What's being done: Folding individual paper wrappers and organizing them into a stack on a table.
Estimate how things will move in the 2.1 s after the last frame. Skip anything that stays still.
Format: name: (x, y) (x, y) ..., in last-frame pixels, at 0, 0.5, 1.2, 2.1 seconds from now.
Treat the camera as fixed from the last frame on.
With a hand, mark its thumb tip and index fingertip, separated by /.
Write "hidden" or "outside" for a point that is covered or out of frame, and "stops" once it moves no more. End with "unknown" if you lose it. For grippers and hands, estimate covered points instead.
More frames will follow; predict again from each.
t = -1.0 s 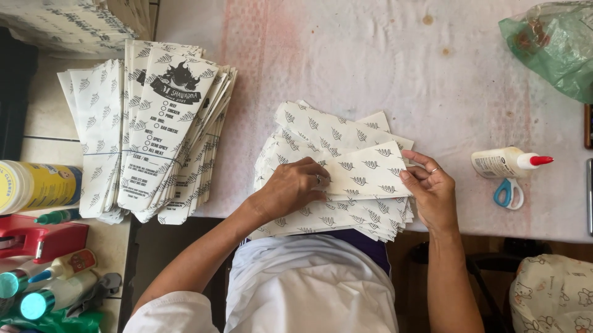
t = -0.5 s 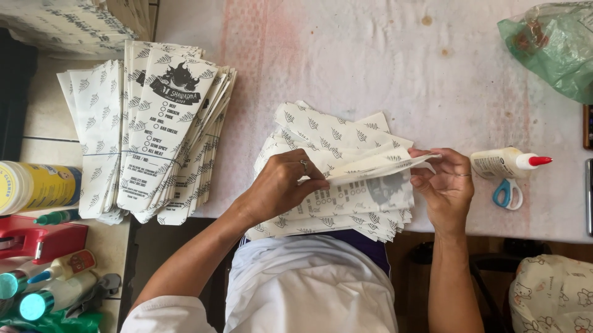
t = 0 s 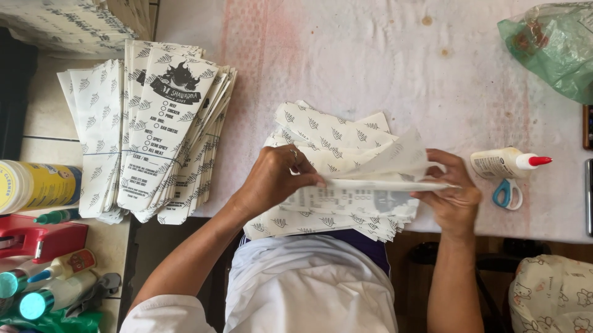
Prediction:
white printed paper wrapper: (372, 183) (385, 196) (370, 195) (370, 199)
left hand: (320, 181)/(312, 175) (321, 200)/(318, 183) (330, 199)/(327, 192) (338, 190)/(320, 198)
right hand: (409, 190)/(426, 175) (478, 181)/(478, 181) (411, 186)/(436, 164) (426, 178)/(437, 173)

